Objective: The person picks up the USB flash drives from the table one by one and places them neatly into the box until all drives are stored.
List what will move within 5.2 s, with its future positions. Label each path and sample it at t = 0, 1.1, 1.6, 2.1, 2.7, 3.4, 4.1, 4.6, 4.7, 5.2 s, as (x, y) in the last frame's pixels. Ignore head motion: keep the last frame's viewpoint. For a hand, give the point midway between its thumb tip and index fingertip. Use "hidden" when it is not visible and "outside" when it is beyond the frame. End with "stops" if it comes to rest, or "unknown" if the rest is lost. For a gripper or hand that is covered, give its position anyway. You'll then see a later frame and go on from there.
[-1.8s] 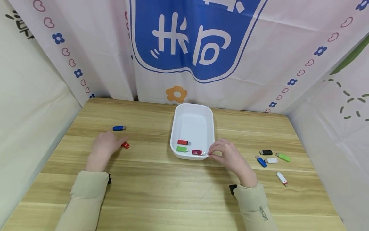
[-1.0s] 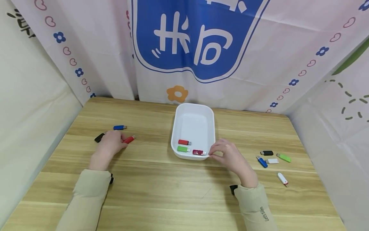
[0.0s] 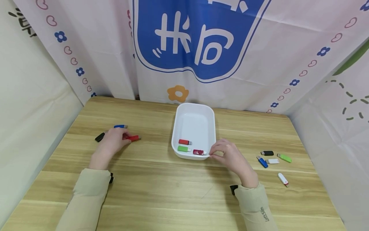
red swivel USB flash drive: (133, 138) (162, 129) (178, 131) (187, 134) (197, 139) (201, 143) stops
left hand: (127, 139) (155, 128) (170, 131) (180, 135) (190, 139) (194, 142) stops

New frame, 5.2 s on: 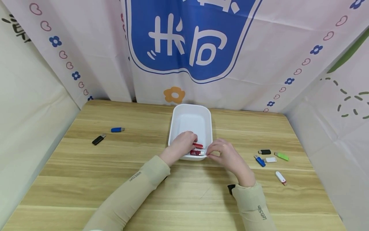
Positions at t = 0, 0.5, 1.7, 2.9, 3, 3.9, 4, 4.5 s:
blue USB flash drive: (118, 130) (118, 130) (118, 130) (118, 130) (118, 130) (119, 133) (120, 133) (129, 124)
left hand: (190, 145) (190, 140) (148, 121) (114, 127) (114, 127) (114, 132) (114, 132) (123, 124)

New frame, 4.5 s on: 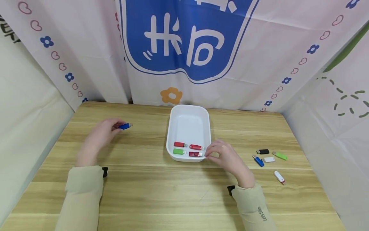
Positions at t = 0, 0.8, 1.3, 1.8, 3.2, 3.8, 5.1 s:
blue USB flash drive: (126, 126) (146, 124) (160, 125) (172, 129) (182, 136) stops
left hand: (119, 126) (140, 124) (153, 126) (166, 129) (177, 136) (175, 136) (174, 136)

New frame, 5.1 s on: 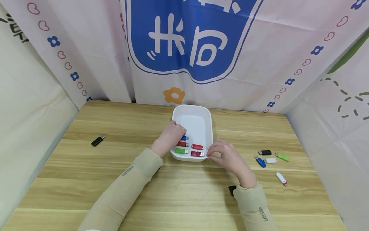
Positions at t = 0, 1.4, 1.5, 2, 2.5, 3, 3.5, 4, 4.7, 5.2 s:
black USB flash drive: (98, 141) (98, 141) (98, 141) (98, 141) (98, 141) (98, 141) (98, 141) (101, 141) (123, 128) (148, 126)
left hand: (176, 136) (176, 129) (173, 128) (147, 124) (115, 127) (96, 135) (94, 140) (95, 140) (118, 128) (143, 126)

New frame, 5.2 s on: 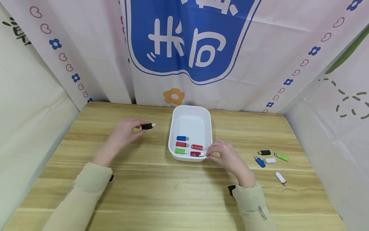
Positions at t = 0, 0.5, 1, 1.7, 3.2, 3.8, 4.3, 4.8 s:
black USB flash drive: (148, 126) (170, 127) (183, 132) (193, 136) (198, 140) stops
left hand: (143, 127) (165, 128) (177, 133) (187, 137) (192, 141) (192, 141) (190, 136) (178, 130)

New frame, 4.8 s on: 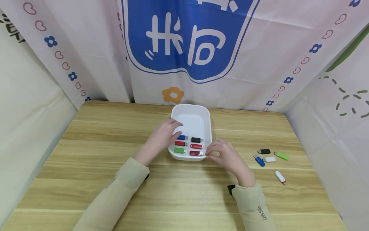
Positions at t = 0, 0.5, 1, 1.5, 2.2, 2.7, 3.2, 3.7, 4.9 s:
blue USB flash drive: (259, 160) (259, 160) (259, 160) (259, 160) (259, 160) (259, 160) (258, 160) (255, 160) (232, 142)
left hand: (177, 130) (167, 132) stops
right hand: (201, 156) (201, 156) (201, 155) (205, 151) (246, 149) (255, 158) (251, 159) (249, 159) (230, 142)

